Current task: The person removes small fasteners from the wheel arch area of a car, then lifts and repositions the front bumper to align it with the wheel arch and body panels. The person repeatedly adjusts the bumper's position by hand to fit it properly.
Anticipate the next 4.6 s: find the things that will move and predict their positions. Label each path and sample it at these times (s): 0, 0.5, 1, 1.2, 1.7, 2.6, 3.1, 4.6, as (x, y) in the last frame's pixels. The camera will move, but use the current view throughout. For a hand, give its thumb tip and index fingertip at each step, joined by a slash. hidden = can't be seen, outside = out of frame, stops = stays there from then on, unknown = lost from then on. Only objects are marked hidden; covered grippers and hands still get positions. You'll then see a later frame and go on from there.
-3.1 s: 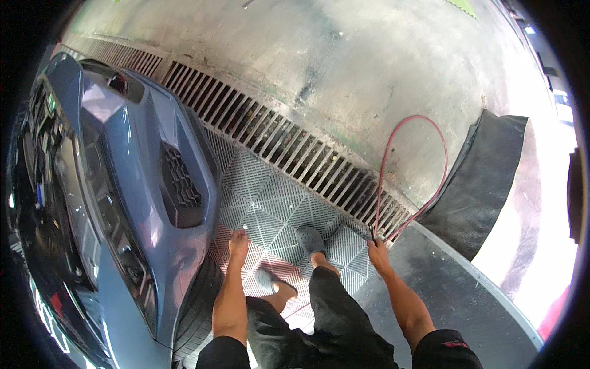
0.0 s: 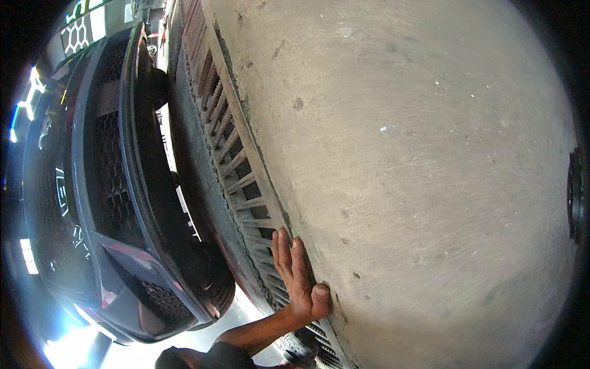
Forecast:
left hand: (320, 283)/(294, 238) (319, 284)/(294, 238) (347, 271)/(319, 230) (353, 265)/(326, 225) (358, 254)/(330, 212) (356, 254)/(337, 197) (268, 355)/(273, 333) unknown

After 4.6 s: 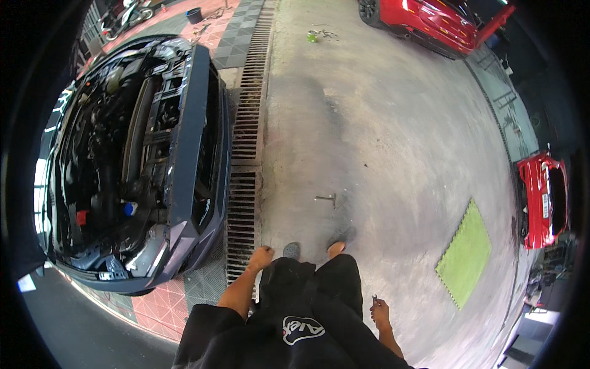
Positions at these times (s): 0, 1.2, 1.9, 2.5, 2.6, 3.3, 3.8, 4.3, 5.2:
blue front bumper: (205, 166) (205, 166) (205, 166) (205, 166) (205, 166) (203, 69) (200, 65) (200, 63) (205, 64)
small metal fasteners: (375, 299) (415, 146) (382, 74) (283, 22) (266, 25) hidden hidden hidden hidden
left hand: (273, 251)/(270, 250) (321, 186)/(321, 192) (289, 93)/(287, 103) (264, 74)/(269, 80) (247, 67)/(251, 73) (204, 57)/(190, 69) (198, 56)/(190, 63) (196, 55)/(195, 58) (193, 62)/(192, 67)
right hand: (374, 301)/(373, 302) (414, 147)/(414, 152) (379, 75)/(385, 77) (280, 21)/(284, 26) (262, 24)/(268, 28) (198, 51)/(205, 56) (198, 50)/(204, 54) (197, 49)/(202, 51) (197, 48)/(200, 55)

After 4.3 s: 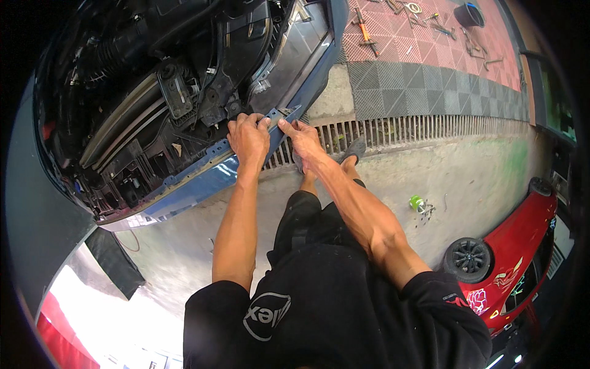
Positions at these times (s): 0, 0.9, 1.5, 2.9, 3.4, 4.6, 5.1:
blue front bumper: (221, 173) (246, 139) (251, 122) (312, 71) (312, 71) (319, 36) (293, 37)
small metal fasteners: hidden hidden hidden (463, 94) (415, 15) (407, 48) hidden
left hand: (267, 120)/(262, 118) (254, 117)/(247, 118) (243, 121)/(233, 118) (363, 46)/(353, 49) (423, 17)/(409, 19) (404, 45)/(401, 45) (378, 43)/(375, 43)
right hand: (280, 119)/(282, 128) (289, 111)/(283, 116) (401, 184)/(395, 188) (463, 88)/(459, 91) (427, 1)/(421, 7) outside outside

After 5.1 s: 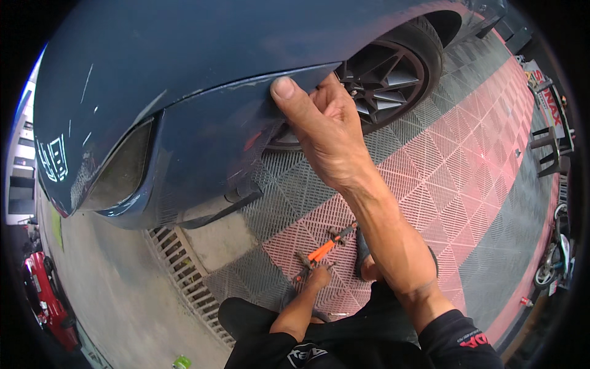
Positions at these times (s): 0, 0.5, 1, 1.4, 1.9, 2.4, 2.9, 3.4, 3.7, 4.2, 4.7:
blue front bumper: (207, 152) (204, 136) (210, 117) (210, 107) (194, 105) (193, 104) (176, 153) (173, 155) (168, 164) (158, 163) (188, 140)
left hand: (328, 272)/(328, 267) (316, 240)/(309, 231) (221, 144)/(111, 167) (261, 99)/(108, 129) (257, 93)/(105, 124) (262, 91)/(110, 120) (305, 93)/(272, 37) (316, 106)/(313, 45) (285, 132)/(271, 77) (285, 127)/(272, 76) unknown
right hand: (284, 81)/(282, 57) (298, 69)/(283, 56) (287, 60)/(287, 71) (288, 63)/(290, 73) (279, 70)/(280, 70) (305, 70)/(293, 50) (331, 58)/(316, 44) (338, 58)/(314, 40) (338, 58)/(323, 35) (296, 71)/(292, 49) (290, 76)/(288, 52)

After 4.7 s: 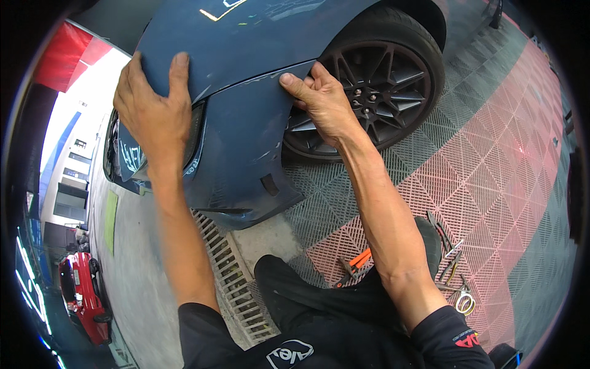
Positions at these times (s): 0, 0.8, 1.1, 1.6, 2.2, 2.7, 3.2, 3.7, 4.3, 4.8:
blue front bumper: (235, 152) (235, 151) (236, 154) (184, 201) stops
small metal fasteners: hidden hidden hidden hidden (337, 236) (471, 329) outside outside outside outside
left hand: (188, 60)/(137, 51) (161, 39)/(137, 44) (161, 41)/(136, 45) unknown
right hand: (281, 79)/(286, 67) (316, 59)/(300, 53) (316, 58)/(298, 53) (332, 79)/(327, 91) (342, 239)/(335, 230) (461, 337)/(463, 326) outside outside outside outside

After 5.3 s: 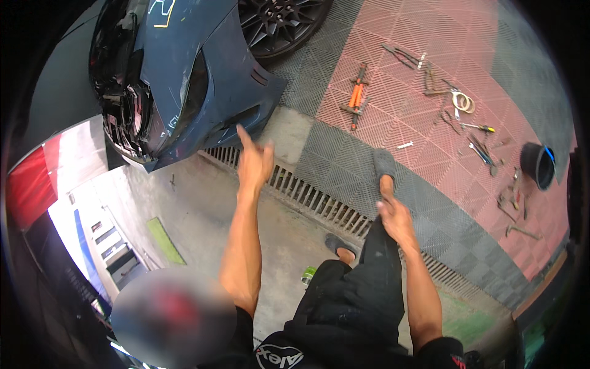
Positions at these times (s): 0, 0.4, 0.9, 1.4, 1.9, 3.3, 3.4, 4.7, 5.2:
small metal fasteners: (434, 223) (430, 217) (428, 183) (379, 157) (214, 170) (105, 120) (104, 116) hidden hidden
left hand: (271, 144)/(236, 132) (242, 60)/(202, 48) (231, 91)/(204, 69) (286, 271)/(286, 275) (244, 256)/(251, 255) (122, 172)/(125, 172) (121, 168)/(124, 168) (104, 89)/(105, 78) (104, 92)/(104, 81)
right hand: (381, 205)/(385, 197) (426, 214)/(429, 213) (425, 181)/(427, 180) (370, 159)/(379, 152) (209, 177)/(218, 165) (104, 124)/(107, 120) (103, 119)/(106, 115) (89, 71)/(96, 66) (87, 73)/(93, 68)

